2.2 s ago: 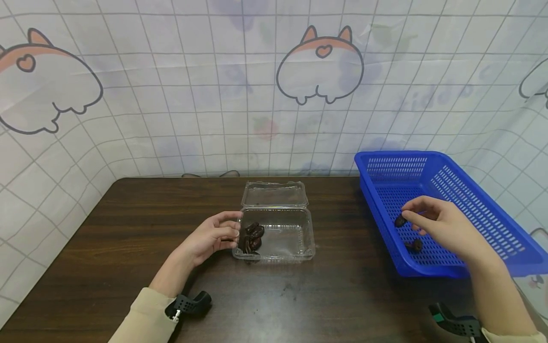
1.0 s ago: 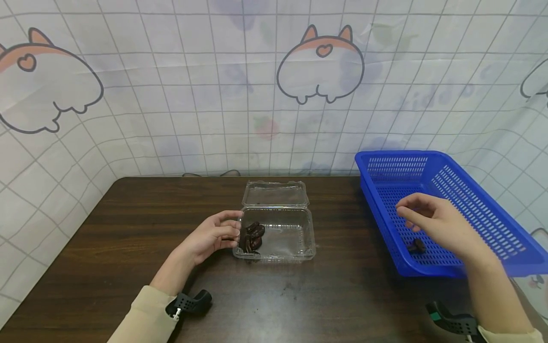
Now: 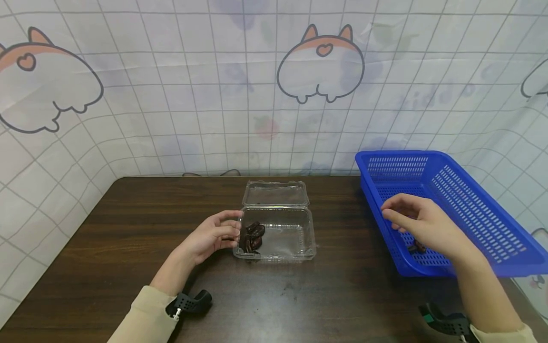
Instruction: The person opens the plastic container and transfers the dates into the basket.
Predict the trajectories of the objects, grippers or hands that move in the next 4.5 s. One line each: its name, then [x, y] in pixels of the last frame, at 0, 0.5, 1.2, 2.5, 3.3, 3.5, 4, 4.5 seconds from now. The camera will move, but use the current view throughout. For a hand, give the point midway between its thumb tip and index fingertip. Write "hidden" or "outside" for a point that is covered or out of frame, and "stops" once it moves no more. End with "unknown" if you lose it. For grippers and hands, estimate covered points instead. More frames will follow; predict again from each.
right hand: [378, 210] [366, 211] [350, 216] [321, 223] [299, 228] [296, 230] [292, 232] [284, 230]

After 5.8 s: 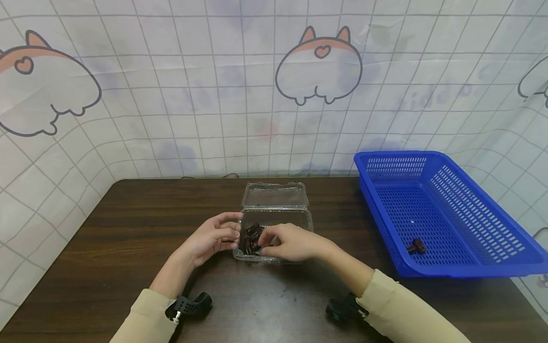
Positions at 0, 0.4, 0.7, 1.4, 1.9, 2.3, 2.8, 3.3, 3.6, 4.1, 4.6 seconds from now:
dark brown date: [255, 246] [255, 246] [255, 246] [256, 246] [258, 249] [259, 250] [259, 250] [261, 241] [269, 236] [281, 233] [286, 231]
right hand: [260, 247] [258, 248] [257, 248] [256, 242] [261, 246] [263, 247] [261, 247] [263, 239] [270, 235] [282, 232] [286, 230]

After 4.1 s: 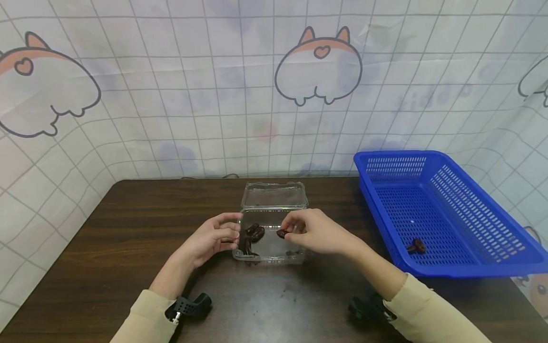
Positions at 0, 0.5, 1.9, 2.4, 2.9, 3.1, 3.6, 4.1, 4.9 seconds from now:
dark brown date: [282, 233] [286, 232] [301, 223] [305, 219] [334, 205] [348, 201] [373, 203] [383, 207] [363, 248]
right hand: [282, 233] [286, 231] [300, 222] [305, 218] [332, 205] [345, 201] [368, 203] [380, 207] [363, 203]

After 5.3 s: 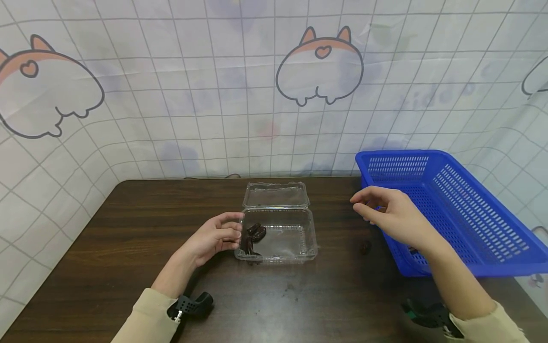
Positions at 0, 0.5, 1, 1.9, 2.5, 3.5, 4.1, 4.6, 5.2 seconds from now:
dark brown date: [365, 248] [365, 248] hidden hidden hidden hidden [345, 253] [345, 252] [348, 239]
right hand: [349, 204] [331, 210] [320, 217] [323, 233] [324, 234] [326, 241] [339, 252] [336, 251] [336, 240]

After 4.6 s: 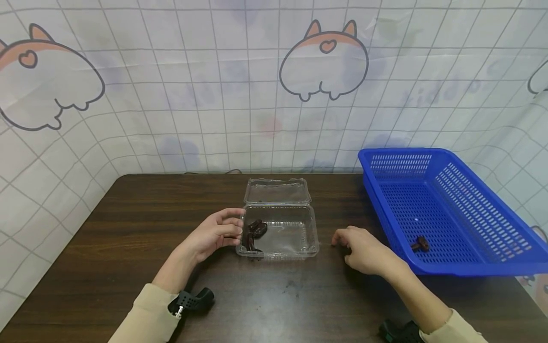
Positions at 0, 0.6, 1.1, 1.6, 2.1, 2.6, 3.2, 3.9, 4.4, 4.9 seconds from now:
dark brown date: [346, 250] [350, 236] [406, 205] [418, 251] stops
long dark brown date: [261, 231] [261, 231] [261, 231] [261, 231] [261, 231] [261, 231] [264, 234] [270, 238] [274, 233] [282, 231]
right hand: [337, 248] [338, 238] [387, 208] [385, 203] [309, 223] [273, 229] [265, 229] [269, 234] [273, 233] [281, 231]

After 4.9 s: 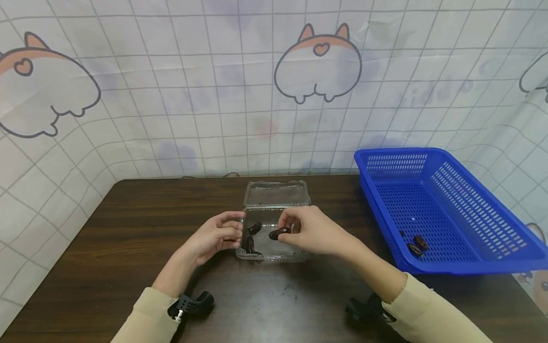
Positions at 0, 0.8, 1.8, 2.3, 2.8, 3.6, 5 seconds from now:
long dark brown date: [279, 232] [309, 224] [348, 207] [366, 204] [373, 205] [379, 209] [407, 234]
right hand: [279, 233] [306, 224] [344, 208] [362, 205] [370, 205] [375, 204] [401, 195]

